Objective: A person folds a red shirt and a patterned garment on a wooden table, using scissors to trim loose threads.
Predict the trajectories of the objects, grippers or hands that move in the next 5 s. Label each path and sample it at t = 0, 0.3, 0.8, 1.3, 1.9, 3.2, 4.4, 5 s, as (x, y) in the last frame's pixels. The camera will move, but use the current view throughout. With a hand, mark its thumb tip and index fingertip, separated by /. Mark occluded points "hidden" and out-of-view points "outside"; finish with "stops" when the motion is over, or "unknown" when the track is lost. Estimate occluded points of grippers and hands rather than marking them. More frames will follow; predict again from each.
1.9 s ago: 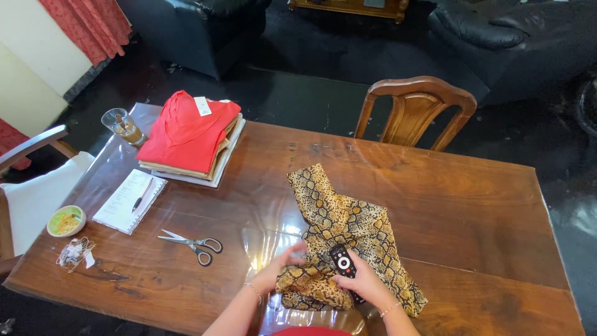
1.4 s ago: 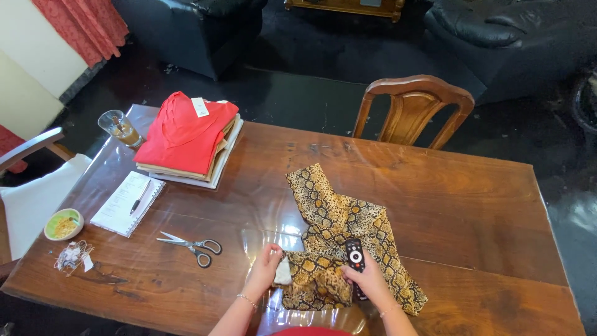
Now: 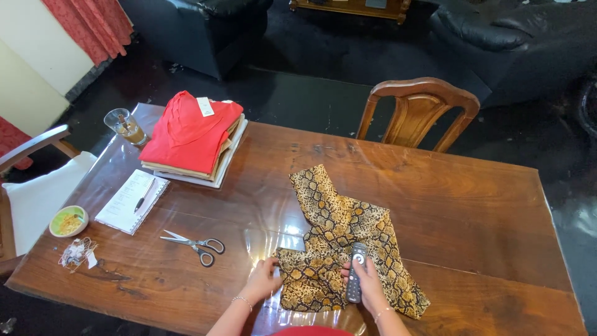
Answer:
black remote control: (356, 273) (363, 282) (363, 287) (360, 290) stops
left hand: (278, 280)/(279, 261) (287, 268)/(282, 266) (291, 259)/(287, 262) (291, 256)/(276, 247) (272, 274)/(263, 261) (268, 272)/(262, 279) stops
right hand: (355, 261)/(356, 252) (365, 270)/(363, 261) (369, 274)/(359, 271) (364, 276)/(357, 270) (363, 278)/(356, 274) (362, 282)/(359, 276) stops

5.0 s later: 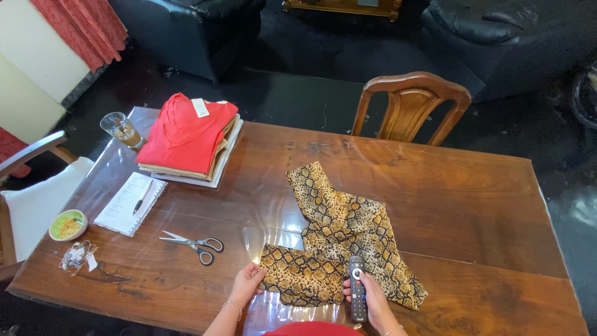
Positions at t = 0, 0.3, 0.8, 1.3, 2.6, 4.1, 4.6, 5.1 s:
left hand: (268, 270)/(262, 277) (268, 270)/(261, 277) (266, 264)/(266, 267) (264, 279)/(255, 267) (266, 279)/(245, 281) stops

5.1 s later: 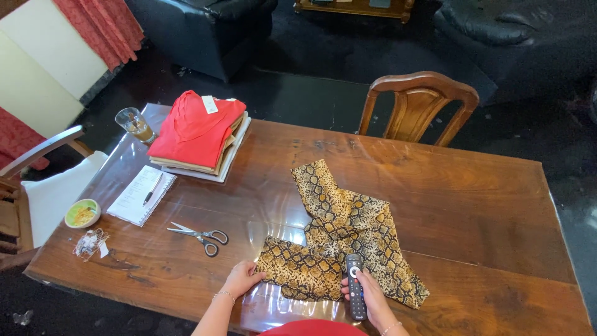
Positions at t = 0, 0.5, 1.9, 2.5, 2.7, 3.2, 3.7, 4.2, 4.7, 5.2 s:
snake-print garment: (342, 236) (342, 235) (342, 236) (341, 237) (339, 236) (336, 236) (333, 234) (360, 246) (331, 238) (321, 232)
black remote control: (355, 287) (358, 291) (344, 292) (455, 308) (496, 323) stops
left hand: (267, 274)/(248, 275) (267, 274)/(249, 277) (266, 272)/(249, 278) (267, 273)/(254, 277) (260, 258)/(260, 258) (212, 213)/(206, 213) (318, 285)/(326, 253) (281, 206)/(282, 197) (307, 282)/(317, 260) (319, 262)/(337, 244)
right hand: (357, 273)/(355, 266) (356, 276)/(352, 271) (343, 278)/(340, 274) (438, 303)/(460, 304) (479, 313)/(506, 314) (453, 287)/(478, 284) (396, 277)/(402, 280) (471, 236)/(458, 229) (363, 268)/(387, 269) (356, 254)/(355, 258)

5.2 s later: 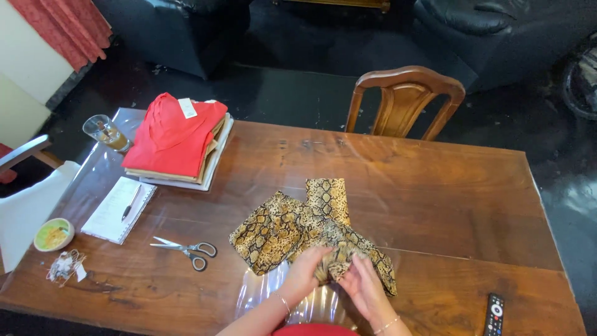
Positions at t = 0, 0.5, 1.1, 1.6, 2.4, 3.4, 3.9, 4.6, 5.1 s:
snake-print garment: (315, 237) (317, 273) (330, 270) (331, 262) (323, 235) (313, 271) stops
black remote control: (493, 319) (493, 319) (493, 319) (493, 319) (493, 319) (493, 319) (493, 319) (489, 304) (430, 294)
left hand: (315, 268)/(332, 249) (284, 266)/(320, 260) (257, 249)/(261, 248) (241, 229)/(249, 216) (237, 212)/(240, 214) (266, 250)/(255, 249) (261, 253)/(254, 252) stops
right hand: (352, 257)/(352, 261) (376, 281)/(378, 277) (400, 297)/(406, 262) (411, 255)/(405, 229) (403, 227)/(397, 227) (361, 256)/(371, 256) (432, 270)/(453, 259) (475, 295)/(497, 302) (431, 276)/(428, 273)

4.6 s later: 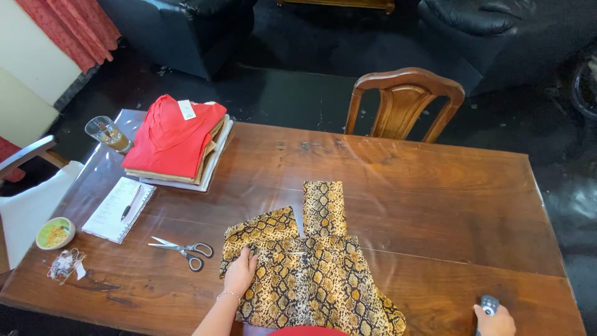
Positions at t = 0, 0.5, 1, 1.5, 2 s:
black remote control: (488, 313) (427, 301) (455, 294) (445, 281) (455, 306)
left hand: (257, 256)/(251, 256) (258, 255)/(252, 255) (276, 258)/(276, 244) (297, 270)/(294, 265) (301, 267)/(303, 268)
right hand: (475, 303)/(497, 311) (428, 283)/(426, 280) (445, 295)/(463, 287) (430, 280)/(448, 266) (306, 275)/(305, 263)

